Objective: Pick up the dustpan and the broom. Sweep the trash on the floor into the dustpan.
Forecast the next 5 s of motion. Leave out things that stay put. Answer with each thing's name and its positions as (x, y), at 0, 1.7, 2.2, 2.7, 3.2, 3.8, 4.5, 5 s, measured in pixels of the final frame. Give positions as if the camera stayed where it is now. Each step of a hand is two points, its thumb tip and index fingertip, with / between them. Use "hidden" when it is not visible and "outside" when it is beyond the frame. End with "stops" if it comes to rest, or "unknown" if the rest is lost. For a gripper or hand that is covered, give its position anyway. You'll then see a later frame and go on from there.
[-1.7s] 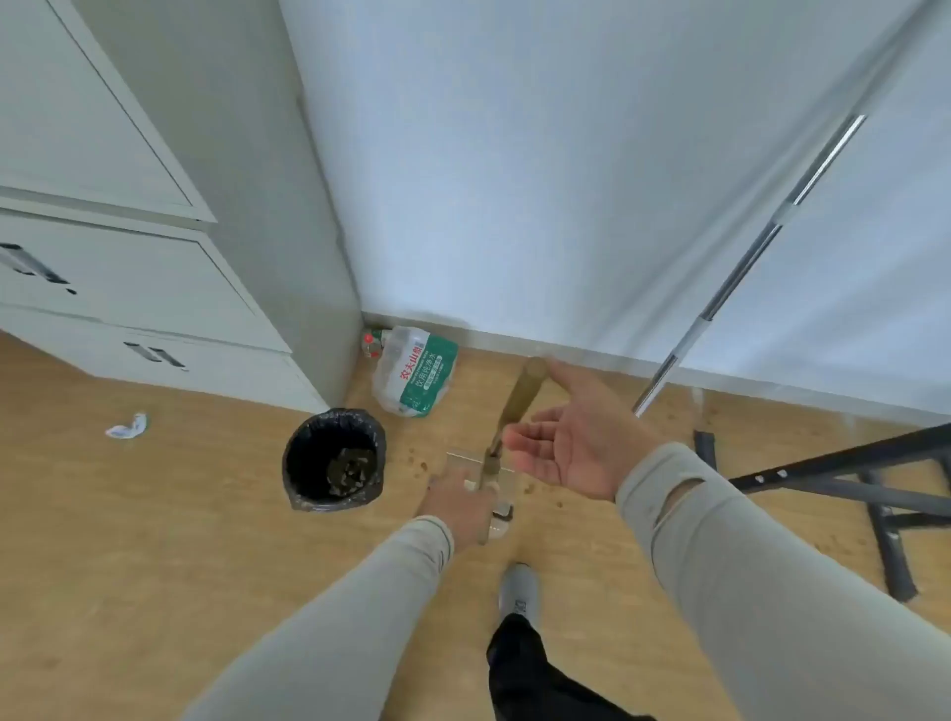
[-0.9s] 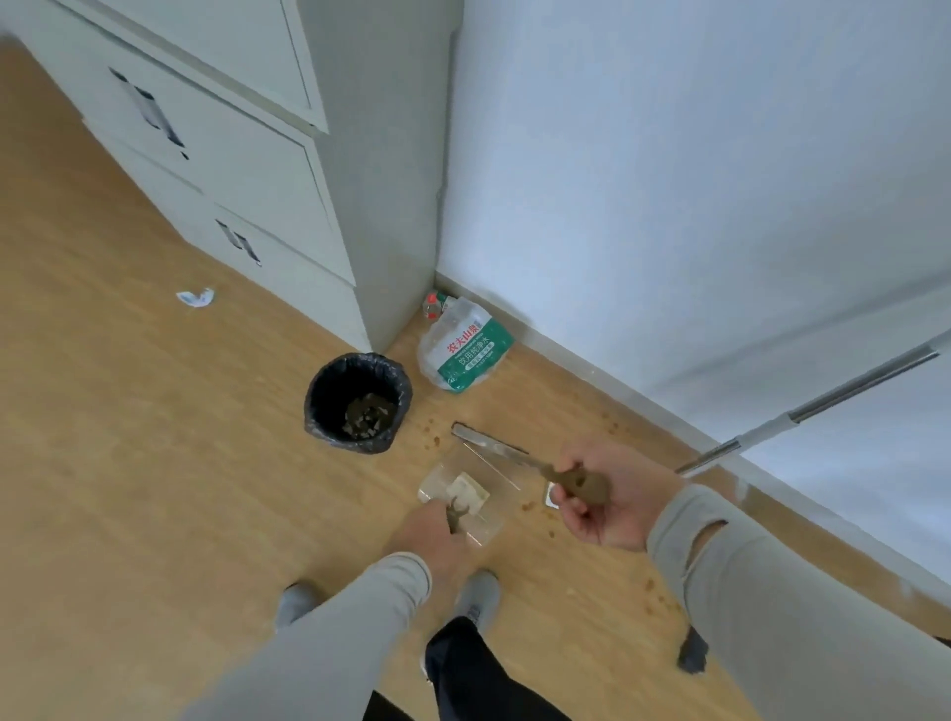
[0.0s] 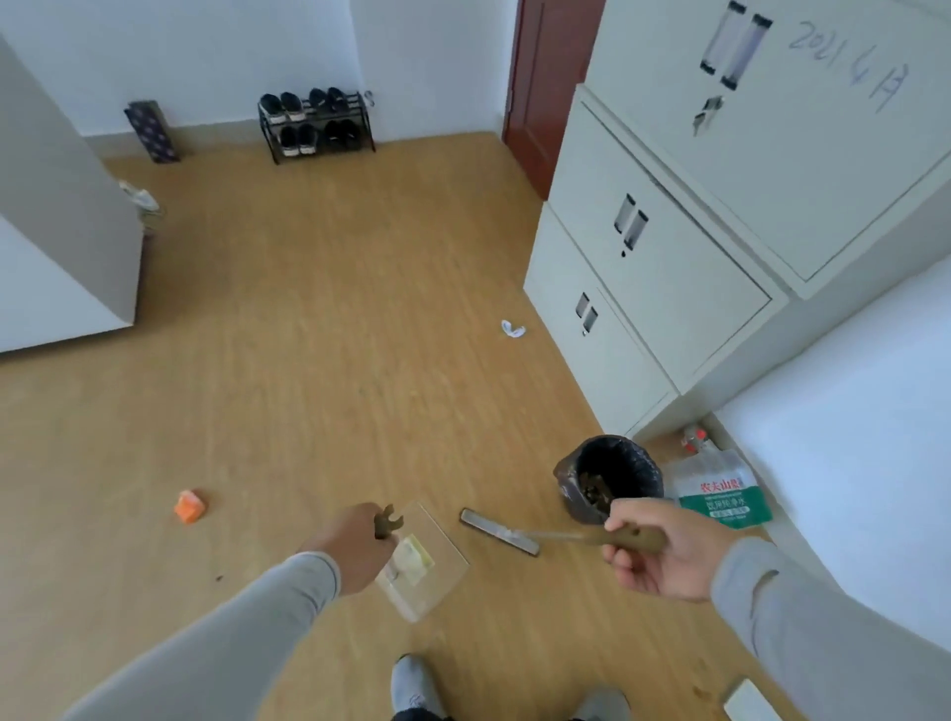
clear long-handled dustpan: (418, 562) (423, 250) (405, 248) (348, 199) (321, 136) (329, 77) (341, 53) (366, 62)
broom with olive handle: (572, 537) (499, 239) (481, 238) (423, 157) (412, 121) (409, 67) (406, 48) (411, 61)
curled white paper scrap: (513, 330) (513, 330) (408, 253) (355, 200) (328, 138) (337, 78) (346, 54) (371, 64)
left hand: (387, 535)/(382, 542) (407, 252)/(405, 253) (396, 250)/(395, 256) (319, 201)/(321, 204) (293, 138)/(292, 143) (302, 73)/(298, 80) (325, 51)/(324, 56) (356, 60)/(352, 68)
right hand: (602, 534)/(608, 540) (521, 252)/(516, 252) (511, 243)/(508, 255) (463, 170)/(462, 165) (435, 129)/(440, 130) (432, 77)/(431, 73) (419, 45)/(421, 54) (424, 58)/(421, 68)

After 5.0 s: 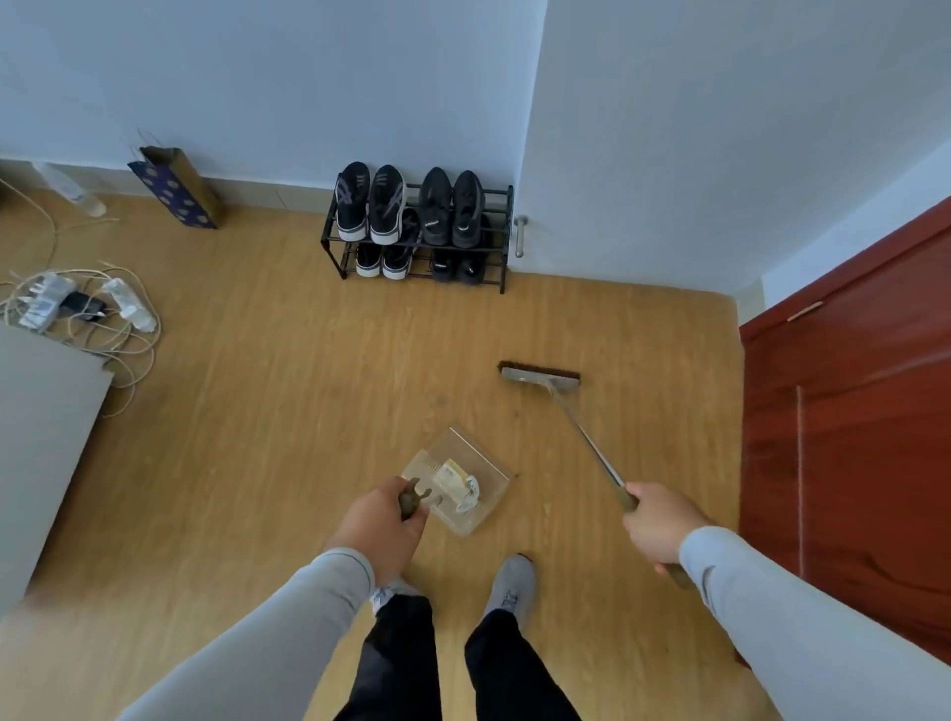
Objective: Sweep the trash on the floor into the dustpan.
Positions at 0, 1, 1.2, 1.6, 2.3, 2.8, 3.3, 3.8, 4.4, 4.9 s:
clear long-handled dustpan: (458, 482) (438, 466) (439, 466) (434, 470) (357, 445) (343, 440) (294, 444) (175, 439) (144, 430) (141, 434)
broom with olive handle: (599, 455) (592, 513) (621, 485) (594, 512) (469, 416) (484, 411) (444, 393) (282, 347) (279, 343) (272, 380)
curled white paper scrap: (470, 494) (452, 478) (450, 479) (443, 497) (363, 475) (350, 471) (310, 472) (185, 464) (168, 455) (144, 482)
left hand: (423, 499)/(414, 489) (422, 475)/(416, 476) (421, 476)/(414, 476) (421, 476)/(414, 475) (320, 459)/(313, 469) (318, 448)/(314, 455) (261, 468)/(263, 459) (131, 464)/(130, 471) (125, 450)/(129, 452) (123, 448)/(127, 451)
right hand: (638, 513)/(620, 481) (677, 580)/(653, 536) (715, 569)/(693, 517) (700, 578)/(672, 533) (507, 467)/(498, 473) (529, 457)/(518, 427) (505, 436)/(504, 406) (308, 375)/(315, 373) (310, 356)/(319, 343) (320, 370)/(330, 355)

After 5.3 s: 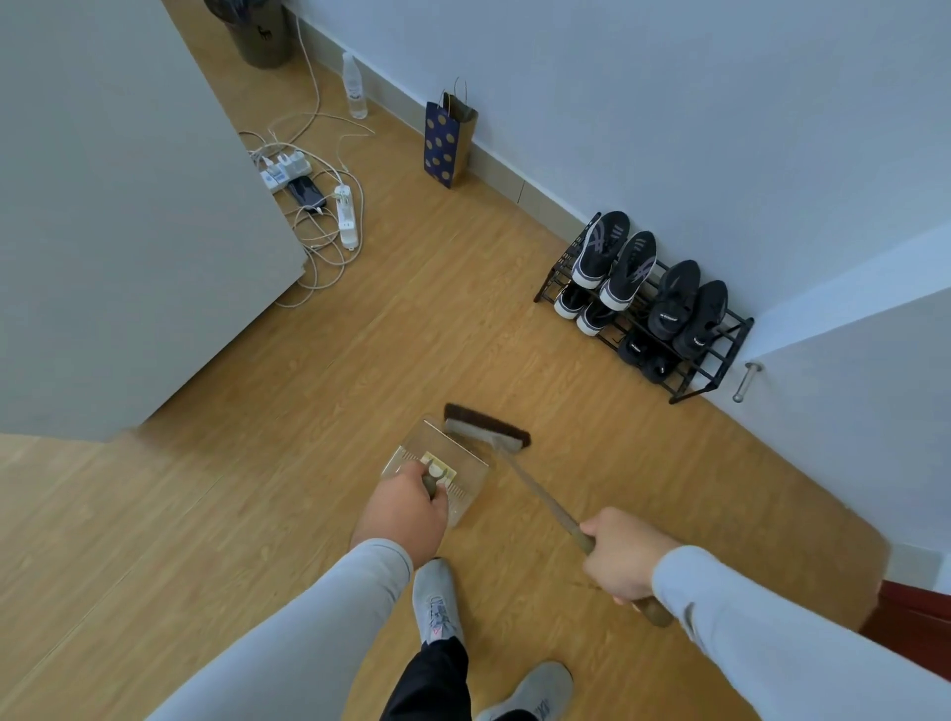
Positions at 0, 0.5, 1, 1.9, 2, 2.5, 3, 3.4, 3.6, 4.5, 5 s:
clear long-handled dustpan: (438, 470) (373, 524) (313, 549) (282, 605) (256, 657) outside outside outside outside outside outside
broom with olive handle: (550, 502) (525, 439) (464, 544) (423, 557) (420, 565) outside outside outside outside outside outside
curled white paper scrap: (399, 530) (370, 553) (338, 580) (273, 636) (253, 694) outside outside outside outside outside outside
left hand: (435, 481)/(425, 474) (313, 554)/(305, 550) (273, 572)/(269, 573) (225, 642)/(229, 637) (176, 708)/(177, 716) outside outside outside unknown
right hand: (599, 565)/(581, 545) (576, 487)/(560, 462) (541, 582)/(528, 543) (517, 616)/(530, 618) (514, 607)/(522, 612) outside outside outside outside outside outside

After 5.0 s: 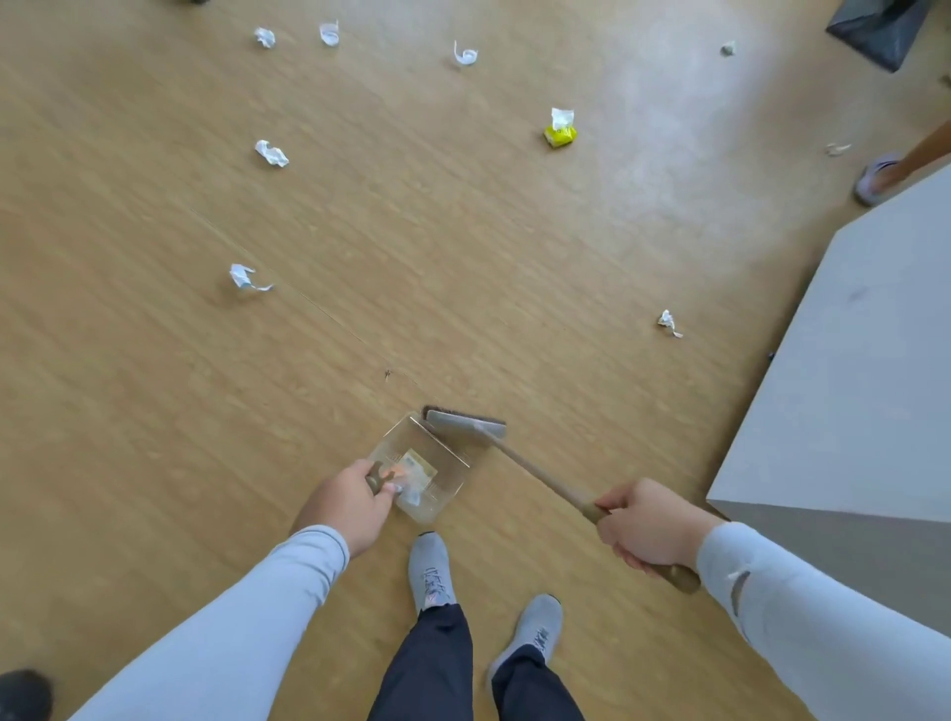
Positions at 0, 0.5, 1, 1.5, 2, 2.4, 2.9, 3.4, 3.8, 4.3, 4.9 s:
clear long-handled dustpan: (419, 470) (440, 461) (584, 379) (744, 294) (763, 233) (772, 225) (770, 218) (826, 182) (808, 108) (787, 14) outside
broom with olive handle: (550, 482) (602, 455) (781, 436) (905, 357) (907, 281) (894, 239) (915, 242) outside (948, 122) (928, 28) outside
curled white paper scrap: (410, 494) (428, 485) (572, 400) (730, 311) (749, 243) (763, 235) (787, 215) (814, 194) (798, 123) (774, 26) outside
orange wrapper: (395, 474) (413, 463) (557, 380) (722, 291) (743, 226) (757, 222) (757, 214) (808, 177) (791, 107) (770, 11) outside
crumpled white paper with tail: (669, 323) (669, 323) (669, 323) (669, 323) (669, 323) (669, 323) (770, 225) (827, 188) (810, 117) (787, 19) outside
left hand: (386, 481)/(383, 482) (396, 456)/(396, 458) (535, 370)/(532, 370) (697, 281)/(690, 283) (743, 220)/(730, 221) (761, 220)/(748, 223) (763, 214)/(750, 214) (802, 157)/(785, 162) (775, 90)/(768, 95) outside/(752, 2) outside
right hand: (613, 536)/(595, 532) (670, 521)/(654, 518) (825, 495)/(822, 506) (938, 404)/(922, 414) outside/(925, 340) (930, 277)/(915, 277) outside outside outside outside outside

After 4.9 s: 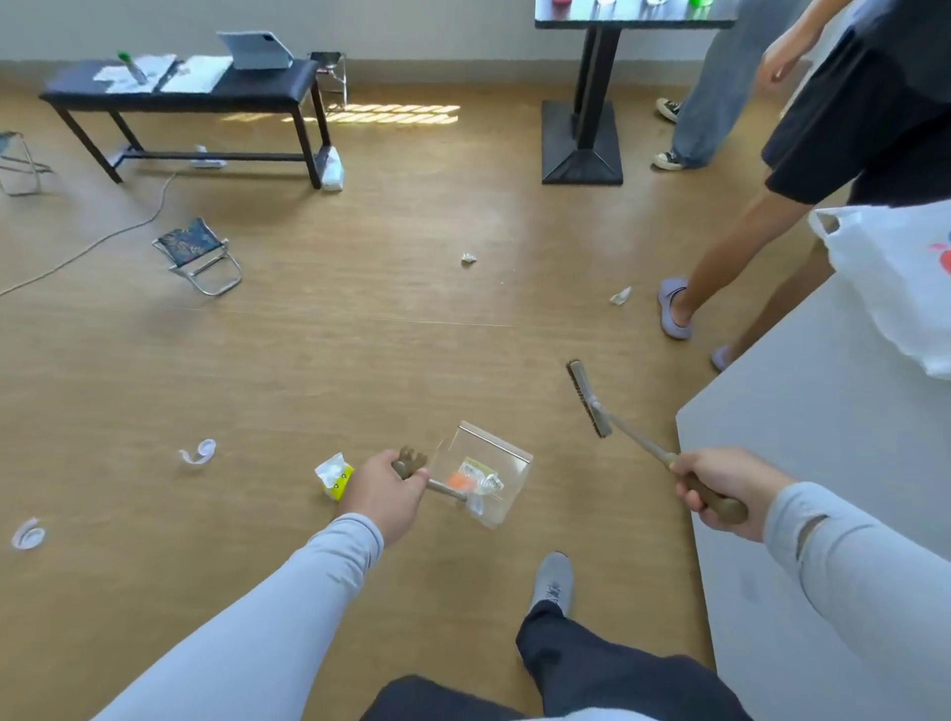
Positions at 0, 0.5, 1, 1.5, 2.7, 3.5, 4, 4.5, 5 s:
clear long-handled dustpan: (480, 473) (523, 311) (525, 235) (542, 224) (531, 219) (491, 170) (447, 145) stops
broom with olive handle: (642, 440) (651, 281) (636, 204) (646, 197) (625, 184) (555, 127) (519, 94) (514, 108) (498, 106)
curled white paper scrap: (475, 504) (516, 333) (519, 251) hidden hidden hidden hidden hidden hidden
orange wrapper: (461, 483) (506, 318) (510, 242) (530, 226) (521, 221) (479, 177) (436, 152) (436, 144) (427, 147)
crumpled white paper with tail: (487, 483) (527, 319) (528, 241) (545, 227) (535, 223) (495, 173) (450, 148) (449, 141) hidden
whitish paper scrap: (620, 296) (620, 296) (620, 296) (620, 296) (528, 214) (486, 166) (441, 143) (441, 137) (432, 141)
small crumpled paper ball: (468, 259) (468, 259) (468, 259) (468, 259) (468, 259) (468, 259) (468, 259) (468, 259) (444, 133)
left hand: (421, 468)/(418, 471) (479, 305)/(478, 310) (496, 234)/(494, 240) (529, 226)/(524, 232) (525, 220)/(519, 225) (468, 176)/(464, 181) (430, 151)/(430, 156) (434, 145)/(435, 149) (429, 143)/(425, 152)
right hand: (681, 474)/(681, 480) (678, 304)/(678, 307) (657, 221)/(654, 222) (667, 208)/(664, 212) (670, 171)/(661, 180) (587, 131)/(584, 137) (543, 97)/(540, 99) (526, 110)/(524, 117) (531, 84)/(526, 95)

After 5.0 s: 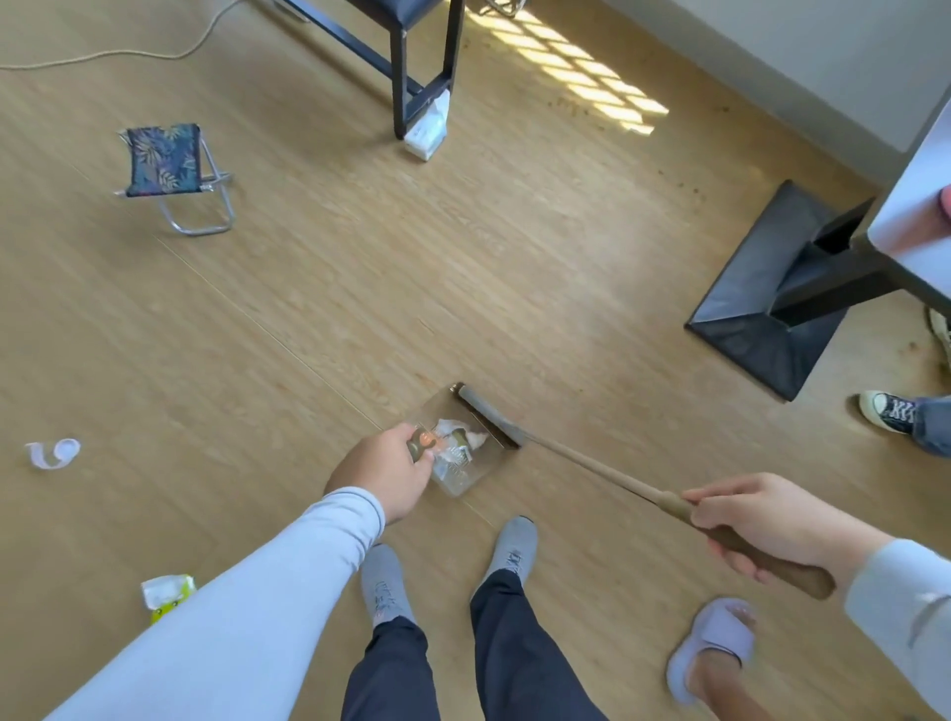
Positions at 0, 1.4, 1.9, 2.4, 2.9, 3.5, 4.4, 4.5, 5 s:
clear long-handled dustpan: (461, 444) outside outside outside outside outside outside outside outside
broom with olive handle: (612, 476) outside outside outside outside outside outside outside outside
orange wrapper: (426, 440) outside outside outside outside outside outside outside outside
whitish paper scrap: (447, 428) (225, 639) outside outside outside hidden hidden hidden hidden
small crumpled paper ball: (474, 440) outside outside outside hidden hidden hidden hidden hidden
yellow and white packet: (168, 595) (168, 595) (168, 595) (168, 595) outside outside outside outside outside
left hand: (428, 447)/(422, 437) outside outside outside outside outside outside outside outside
right hand: (706, 528)/(682, 513) outside outside outside outside outside outside outside outside

